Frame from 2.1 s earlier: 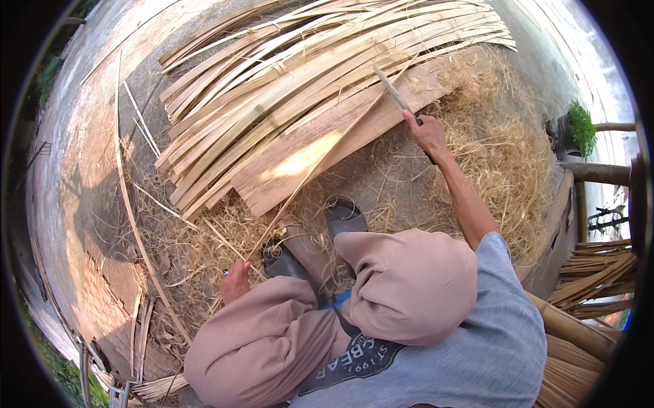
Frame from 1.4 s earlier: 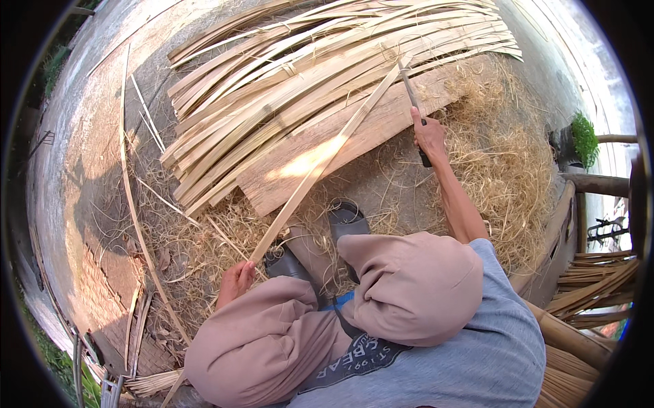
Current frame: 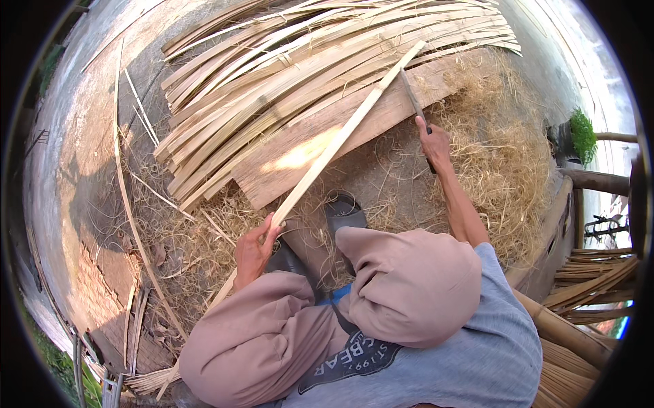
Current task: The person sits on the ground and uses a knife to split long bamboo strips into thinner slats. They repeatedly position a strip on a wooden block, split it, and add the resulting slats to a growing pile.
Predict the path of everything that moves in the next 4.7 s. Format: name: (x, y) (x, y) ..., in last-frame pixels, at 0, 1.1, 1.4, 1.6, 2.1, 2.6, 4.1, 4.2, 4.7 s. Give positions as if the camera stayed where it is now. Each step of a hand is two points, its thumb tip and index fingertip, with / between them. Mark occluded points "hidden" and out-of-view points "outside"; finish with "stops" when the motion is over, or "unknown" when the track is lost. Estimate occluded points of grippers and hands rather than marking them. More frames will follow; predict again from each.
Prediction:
black-handled knife: (419, 112) (337, 168) (408, 101) (323, 200) (394, 117) (394, 113) (394, 116) (373, 125) (332, 186)
pale bamboo strip: (305, 184) (300, 188) (299, 189) (295, 195) (296, 191) (291, 201) stops
left hand: (277, 229)/(271, 216) (268, 235)/(267, 230) (257, 251)/(250, 239) (265, 246)/(255, 233) (255, 257)/(246, 244) (272, 247)/(259, 223) (279, 224)/(271, 227) (278, 227)/(268, 233) (284, 218)/(274, 228)
right hand: (416, 118)/(425, 141) (355, 173)/(374, 176) (408, 104)/(415, 131) (342, 196)/(363, 196) (392, 127)/(403, 148) (392, 114)/(400, 139) (397, 126)/(405, 148) (379, 135)/(390, 155) (344, 198)/(366, 195)

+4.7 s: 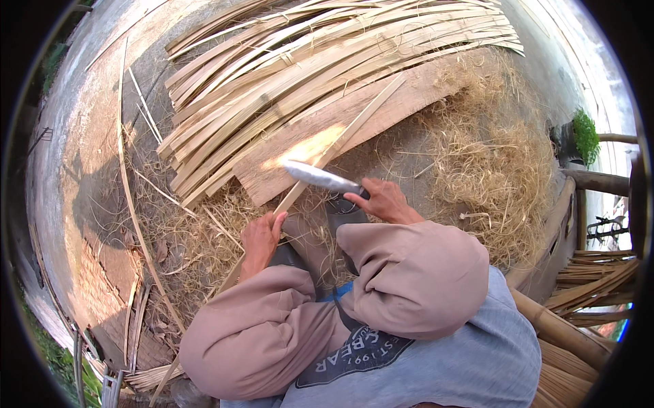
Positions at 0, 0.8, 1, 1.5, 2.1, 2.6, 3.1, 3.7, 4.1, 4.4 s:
black-handled knife: (335, 184) (360, 129) (382, 118) (401, 110) (393, 137) (343, 188) (358, 143) (376, 139) (372, 134) (337, 173)
pale bamboo strip: (294, 194) (291, 193) (291, 195) (291, 196) (271, 205) (272, 202) (280, 204) (295, 195) stops
left hand: (286, 214)/(275, 225) (279, 219)/(268, 229) (277, 221)/(267, 230) (273, 230)/(264, 244) (265, 221)/(253, 240) (267, 215)/(253, 234) (281, 210)/(269, 231) (296, 203)/(284, 224) (294, 203)/(282, 225) (290, 204)/(278, 226)
right hand: (347, 196)/(369, 194) (365, 148)/(382, 162) (385, 132)/(400, 149) (398, 119)/(409, 142) (398, 137)/(392, 156) (356, 188)/(363, 206) (361, 167)/(371, 162) (364, 163)/(377, 173) (377, 147)/(391, 157) (350, 178)/(368, 179)

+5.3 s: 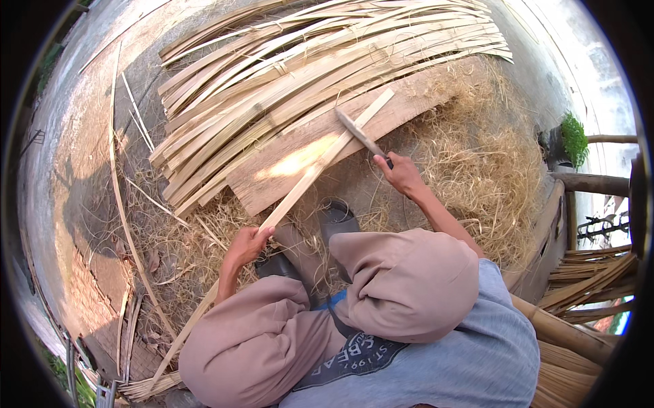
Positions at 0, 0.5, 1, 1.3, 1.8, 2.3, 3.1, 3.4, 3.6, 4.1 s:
black-handled knife: (368, 143) (404, 124) (337, 177) (375, 135) (371, 139) (319, 207) (326, 186) (393, 126) (338, 171) (409, 104)
pale bamboo strip: (287, 204) (279, 206) (281, 206) (280, 209) (280, 209) (283, 207) (281, 207) (286, 203) (278, 208) (237, 231)
left hand: (272, 226)/(263, 246) (256, 231)/(256, 235) (269, 229)/(263, 214) (267, 232)/(260, 217) (267, 235)/(260, 220) (266, 239)/(263, 225) (269, 224)/(266, 221) (272, 218)/(270, 219) (262, 226)/(261, 227) (231, 245)/(223, 237)
right hand: (380, 149)/(392, 166) (408, 125)/(411, 147) (346, 188)/(361, 197) (359, 151)/(370, 167) (381, 147)/(395, 161) (337, 203)/(357, 203) (341, 199)/(356, 200) (389, 141)/(400, 158) (355, 179)/(371, 186) (396, 113)/(409, 106)

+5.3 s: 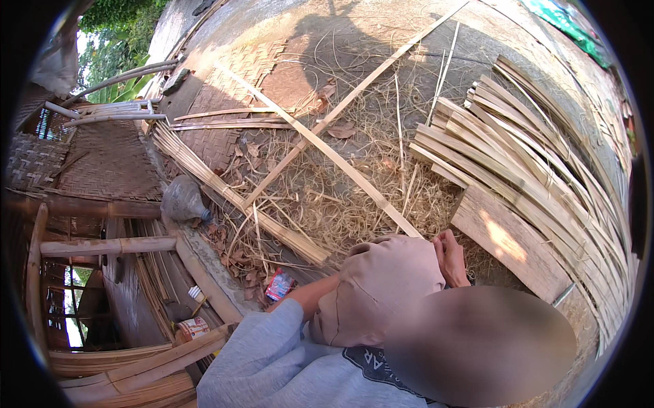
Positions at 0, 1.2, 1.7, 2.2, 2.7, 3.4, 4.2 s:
black-handled knife: (562, 297) (562, 297) (562, 297) (562, 297) (552, 313) (552, 343) (513, 283)
pale bamboo strip: (332, 155) (311, 129) (310, 127) (305, 121) stops
long tan bamboo strip: hidden hidden hidden hidden (538, 204) (563, 213) (518, 268)
left hand: (414, 227)/(423, 229) (346, 163)/(352, 162) (367, 174)/(367, 180) (369, 155)/(363, 150) (454, 157)/(460, 143) (479, 169)/(487, 149) (444, 253)/(451, 237)
right hand: (436, 239)/(439, 241) (454, 245)/(449, 249) (455, 247)/(450, 252) (530, 296)/(536, 296) (524, 320)/(529, 326) (527, 340)/(528, 345) (490, 289)/(487, 301)

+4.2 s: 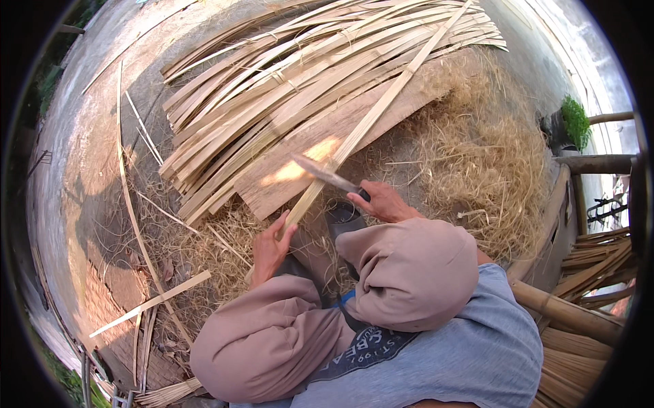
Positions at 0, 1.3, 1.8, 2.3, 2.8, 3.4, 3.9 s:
black-handled knife: (339, 183) (398, 122) (352, 179) (404, 114) (391, 123) (378, 140) (362, 164)
left hand: (295, 230)/(285, 215) (253, 288)/(251, 289) (260, 279)/(250, 281) unknown
right hand: (356, 187)/(372, 189) (400, 131)/(412, 146) (369, 181)/(385, 176) (396, 132)/(408, 143) (396, 124)/(399, 139) (373, 157)/(387, 165) (371, 176)/(382, 182)

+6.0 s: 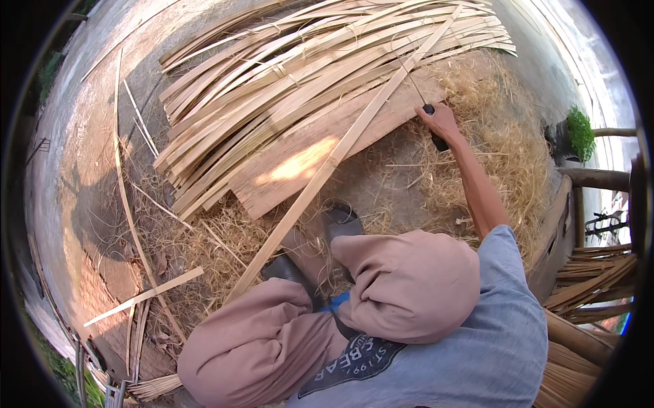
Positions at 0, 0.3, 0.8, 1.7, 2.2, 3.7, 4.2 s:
black-handled knife: (422, 100) (378, 156) (362, 173) (373, 163) (389, 136) (404, 121) (367, 149)
right hand: (417, 108)/(426, 113) (389, 159)/(392, 170) (375, 179)/(381, 187) (367, 184)/(370, 194) (387, 160)/(394, 151) (396, 136)/(408, 141) (376, 177)/(386, 172)

